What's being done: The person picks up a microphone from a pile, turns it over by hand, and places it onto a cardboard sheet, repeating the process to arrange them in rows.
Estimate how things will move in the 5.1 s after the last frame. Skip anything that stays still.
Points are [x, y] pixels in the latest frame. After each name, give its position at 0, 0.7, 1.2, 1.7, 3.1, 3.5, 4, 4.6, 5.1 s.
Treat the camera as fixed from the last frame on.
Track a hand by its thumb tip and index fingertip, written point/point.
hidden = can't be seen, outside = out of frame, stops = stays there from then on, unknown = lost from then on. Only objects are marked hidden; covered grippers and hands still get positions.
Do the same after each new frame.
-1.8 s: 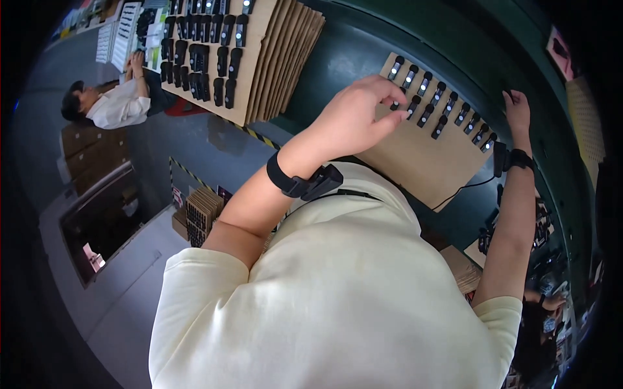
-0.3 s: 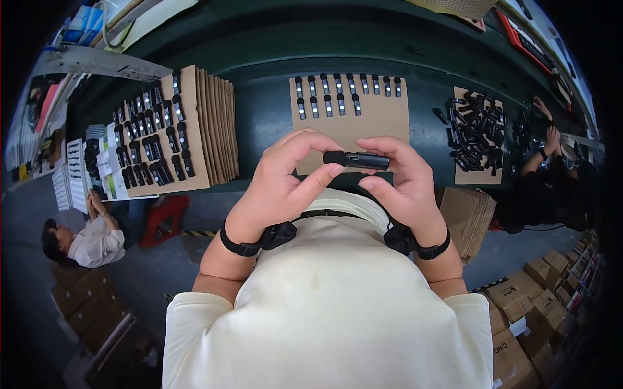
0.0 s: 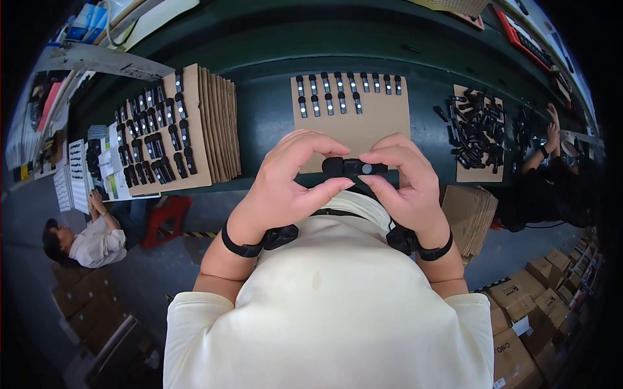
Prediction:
black clip-on microphone: [354, 167] [344, 180] [348, 153] [373, 110] [370, 103] stops
black clip-on microphone: hidden hidden hidden [383, 33] [356, 33] [326, 11] [346, 44] [352, 106] [349, 119]
left hand: [345, 178]/[341, 154] [341, 187]/[339, 169] [340, 165]/[341, 144] [299, 110]/[296, 98] [286, 99]/[284, 92] [312, 81]/[308, 62] [336, 125]/[336, 96] [338, 148]/[338, 121] [334, 146]/[330, 122]
right hand: [363, 181]/[365, 157] [356, 188]/[367, 163] [365, 162]/[365, 144] [372, 122]/[377, 120] [360, 54]/[363, 47] [344, 70]/[340, 55] [358, 124]/[355, 97] [358, 146]/[358, 120] [357, 149]/[361, 122]

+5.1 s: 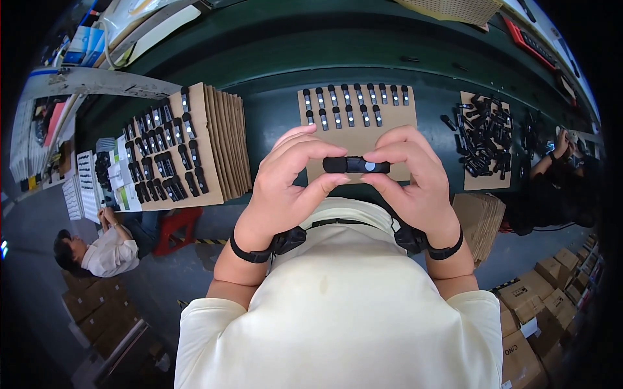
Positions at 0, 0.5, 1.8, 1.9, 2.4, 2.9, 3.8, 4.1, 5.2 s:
black clip-on microphone: [356, 165] [381, 127] [388, 115] stops
black clip-on microphone: [410, 59] [410, 59] [410, 59] [354, 11] outside [350, 130] [351, 171] [346, 161] [399, 117]
left hand: [343, 176]/[338, 154] [311, 140]/[308, 119] [295, 108]/[293, 96] [293, 109]/[292, 97] [301, 111]/[300, 96] [339, 147]/[341, 120] [343, 182]/[337, 159] [338, 174]/[330, 153] [307, 121]/[305, 108]
right hand: [364, 178]/[369, 153] [383, 138]/[386, 129] [380, 74]/[384, 66] [377, 67]/[381, 59] [354, 73]/[354, 64] [357, 144]/[357, 120] [358, 178]/[360, 158] [365, 173]/[367, 146] [399, 128]/[404, 128]

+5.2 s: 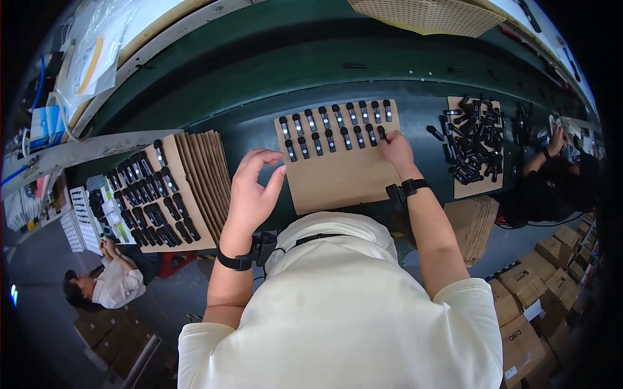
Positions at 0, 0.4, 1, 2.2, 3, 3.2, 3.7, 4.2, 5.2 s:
black clip-on microphone: [355, 65] [355, 65] [327, 62] [295, 338] [301, 341] [315, 309] [397, 142] [392, 131] [392, 134]
black clip-on microphone: [455, 70] [455, 70] [455, 70] [455, 70] [455, 70] [455, 70] [455, 70] [455, 70] [371, 61]
left hand: [282, 169]/[279, 156] [287, 161]/[284, 148] [267, 157]/[265, 146] [316, 246]/[314, 233] [313, 245]/[300, 229] [316, 232]/[309, 217] [291, 185]/[286, 175] [291, 166]/[287, 158] [286, 150]/[282, 142]
right hand: [384, 141]/[389, 139] [381, 135]/[388, 130] [339, 77]/[341, 67] [333, 240]/[330, 232] [339, 245]/[336, 233] [347, 225]/[342, 213] [393, 147]/[398, 144] [391, 139]/[396, 138] [373, 76]/[375, 66]

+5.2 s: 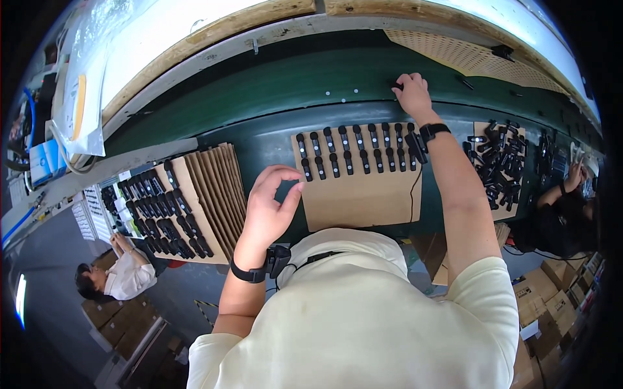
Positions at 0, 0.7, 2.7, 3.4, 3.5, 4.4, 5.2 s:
black clip-on microphone: [398, 86] [347, 317] [322, 385] [299, 236] [305, 215] [312, 188] [309, 193]
left hand: [300, 187]/[297, 178] [340, 259]/[342, 241] [332, 316]/[325, 306] [303, 208]/[296, 196] [307, 196]/[301, 187] [314, 178]/[307, 176] [285, 177]/[281, 175]
right hand: [397, 91]/[400, 80] [356, 257]/[360, 246] [350, 307]/[352, 305] [373, 254]/[373, 244] [380, 246]/[380, 235] [395, 228]/[394, 219] [369, 87]/[371, 75]

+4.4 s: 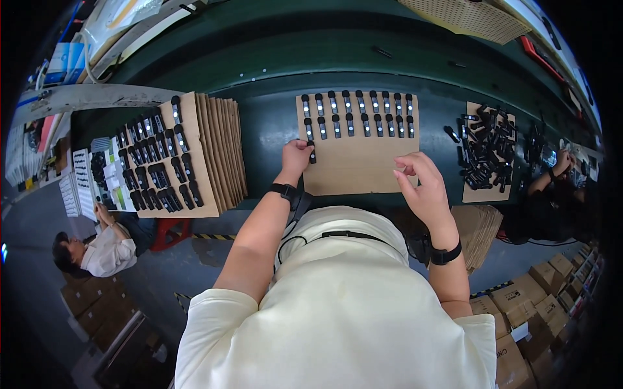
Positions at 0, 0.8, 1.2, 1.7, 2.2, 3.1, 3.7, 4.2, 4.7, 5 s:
black clip-on microphone: [383, 53] [383, 53] [357, 50] [350, 106] [358, 209] [352, 233] [340, 155] [323, 152] stops
left hand: [313, 147]/[306, 145] [287, 135]/[283, 133] [292, 127]/[291, 123] [339, 148]/[341, 118] [341, 197]/[343, 177] [335, 199]/[326, 177] [298, 156]/[296, 151] [295, 170]/[295, 169] [300, 167]/[300, 167] [312, 152]/[311, 152]
right hand: [400, 173]/[400, 162] [372, 64]/[374, 54] [358, 66]/[360, 59] [358, 145]/[358, 121] [359, 194]/[361, 175] [363, 199]/[366, 179] [345, 159]/[348, 152] [328, 159]/[335, 156] [331, 156]/[340, 151] [369, 146]/[376, 138]

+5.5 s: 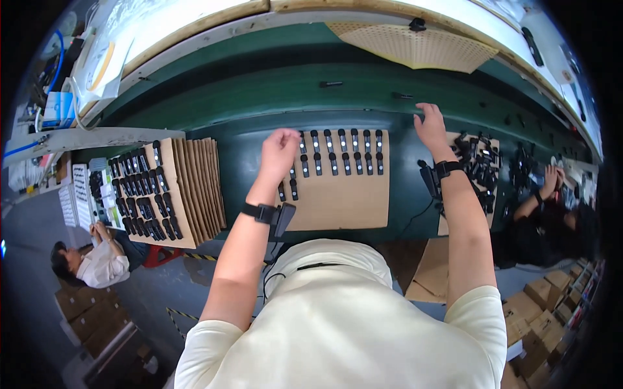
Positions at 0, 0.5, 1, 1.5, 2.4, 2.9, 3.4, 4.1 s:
black clip-on microphone: [331, 84] [313, 87] [330, 101] [360, 129] [253, 271] [249, 303] [262, 318] [271, 308]
black clip-on microphone: [403, 95] [406, 110] [408, 122] [405, 116] [251, 331] outside [265, 382] [278, 377]
left hand: [296, 138]/[298, 138] [302, 95]/[300, 93] [311, 100]/[309, 93] [341, 146]/[338, 130] [264, 256]/[252, 252] [258, 289]/[246, 276] [278, 301]/[270, 292] [276, 298]/[267, 275]
right hand: [416, 117]/[419, 106] [391, 107]/[389, 95] [404, 131]/[401, 119] [378, 138]/[376, 120] [283, 250]/[290, 238] [305, 320]/[309, 294] [290, 310]/[297, 291] [305, 292]/[301, 287]

